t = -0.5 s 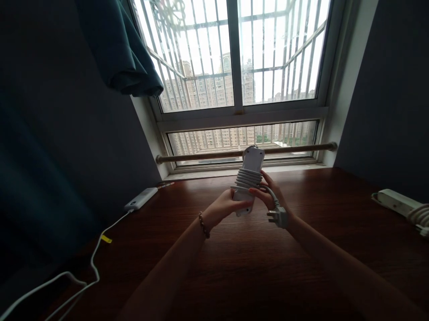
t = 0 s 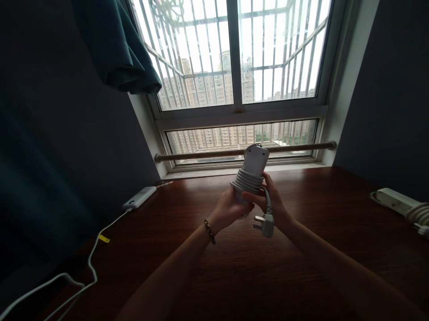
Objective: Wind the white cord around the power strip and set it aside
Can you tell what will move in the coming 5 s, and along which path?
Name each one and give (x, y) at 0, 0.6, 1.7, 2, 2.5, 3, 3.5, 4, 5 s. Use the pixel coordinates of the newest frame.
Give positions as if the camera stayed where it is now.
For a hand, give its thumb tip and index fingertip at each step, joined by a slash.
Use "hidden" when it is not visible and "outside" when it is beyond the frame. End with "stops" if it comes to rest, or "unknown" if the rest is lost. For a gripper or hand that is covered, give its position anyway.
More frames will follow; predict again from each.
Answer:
white power strip with blue sockets: (249, 181) (250, 189) (250, 197) (247, 198) (245, 201) (246, 202) (243, 201) (243, 203) (245, 218)
right hand: (246, 195)/(255, 175) (246, 194)/(257, 180) (248, 193)/(257, 178) (244, 199)/(257, 179) (242, 198)/(254, 182) (247, 195)/(255, 179) (242, 198)/(253, 177) (245, 197)/(257, 184) (259, 195)/(264, 175)

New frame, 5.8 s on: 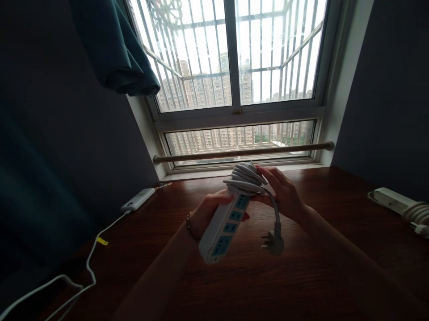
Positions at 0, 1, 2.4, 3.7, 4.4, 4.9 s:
white power strip with blue sockets: (229, 214) (237, 226) (242, 228) (235, 219) (236, 247) (240, 248)
left hand: (231, 197)/(245, 195) (262, 224)/(262, 200) (251, 234)/(262, 218) (261, 221)/(253, 190) (260, 245)/(261, 189) (237, 197)/(261, 201)
right hand: (255, 196)/(256, 168) (257, 212)/(269, 176) (256, 216)/(267, 173) (253, 206)/(260, 173) (279, 167)/(273, 165) (268, 173)/(264, 178)

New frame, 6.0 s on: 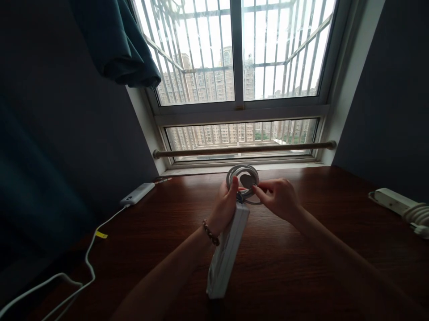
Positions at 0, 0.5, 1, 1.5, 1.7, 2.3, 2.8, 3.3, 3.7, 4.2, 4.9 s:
white power strip with blue sockets: (229, 250) (230, 250) (210, 255) (215, 235) (209, 206) (209, 187) (215, 187) (217, 189) stops
left hand: (239, 177)/(243, 184) (256, 192)/(253, 186) (235, 172)/(254, 191) (251, 194)/(240, 206) (242, 190)/(227, 189) (242, 193)/(235, 183) (245, 193)/(238, 184) (248, 192)/(241, 186) (251, 195)/(244, 177) (241, 221)/(238, 198) (230, 212)/(225, 219)
right hand: (251, 188)/(261, 199) (259, 183)/(261, 168) (278, 166)/(258, 180) (313, 155)/(311, 154) (302, 166)/(300, 161) (280, 190)/(274, 189) (281, 192)/(277, 190) (279, 192)/(275, 189) (277, 195)/(275, 190) (282, 197)/(279, 189) (284, 196)/(285, 199)

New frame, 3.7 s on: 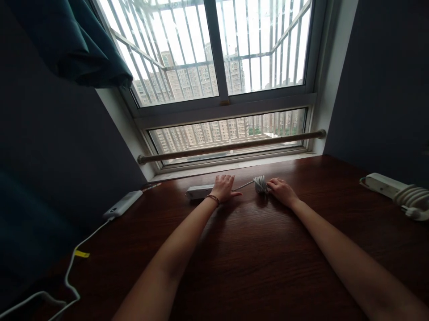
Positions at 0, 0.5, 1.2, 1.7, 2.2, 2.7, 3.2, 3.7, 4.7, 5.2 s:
white power strip with blue sockets: (207, 192) (198, 198) stops
off-white power strip with cream cord: (398, 192) (398, 192) (398, 192) (398, 192) (398, 192) (398, 192) (398, 192) (398, 192) (398, 192) (359, 187)
left hand: (242, 194)/(234, 176) (232, 224)/(227, 199) (220, 215)/(216, 223) stops
right hand: (270, 191)/(267, 186) (274, 192)/(271, 184) (277, 191)/(278, 194) (276, 191)/(278, 194) (275, 191)/(278, 194) (275, 191)/(278, 194) (277, 191)/(278, 194) (277, 191)/(278, 194) (355, 168)/(376, 166) unknown

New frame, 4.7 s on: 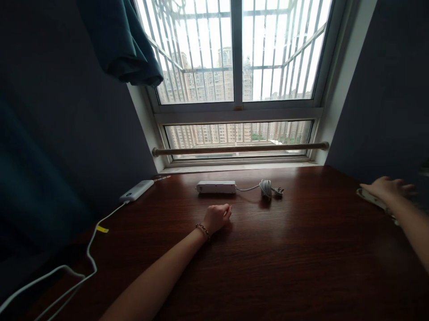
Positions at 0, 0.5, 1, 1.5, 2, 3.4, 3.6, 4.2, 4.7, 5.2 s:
off-white power strip with cream cord: (384, 204) (351, 193) (310, 180) (257, 162) (246, 158) (245, 179) (244, 171) (249, 163) (255, 159) (253, 162)
left hand: (230, 208)/(226, 215) (230, 208)/(226, 215) (247, 199)/(243, 192) (252, 191)/(249, 183) (240, 182)/(233, 177) (232, 191)/(233, 191) (239, 186)/(237, 186) (246, 186)/(239, 178) (249, 186)/(243, 177) (248, 187)/(244, 178)

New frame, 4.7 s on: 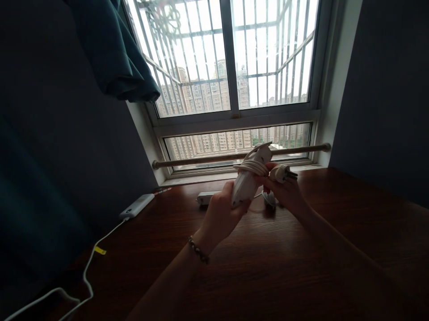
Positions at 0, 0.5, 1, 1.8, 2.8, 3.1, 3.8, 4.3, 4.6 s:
off-white power strip with cream cord: (251, 174) (250, 177) (253, 176) (240, 189) (241, 195) (238, 201) (240, 204) (228, 219) (230, 214)
left hand: (249, 199)/(242, 190) (248, 201)/(243, 190) (251, 201)/(243, 190) (246, 191)/(249, 194) (244, 193)/(250, 192) (246, 195)/(250, 191) (249, 196)/(255, 191) (240, 207)/(250, 206) (238, 195)/(249, 195)
right hand: (258, 178)/(262, 172) (259, 176)/(263, 171) (261, 173)/(266, 168) (249, 191)/(253, 181) (249, 202)/(259, 155) (250, 198)/(258, 162) (252, 199)/(256, 161) (254, 193)/(255, 171) (253, 194)/(252, 171)

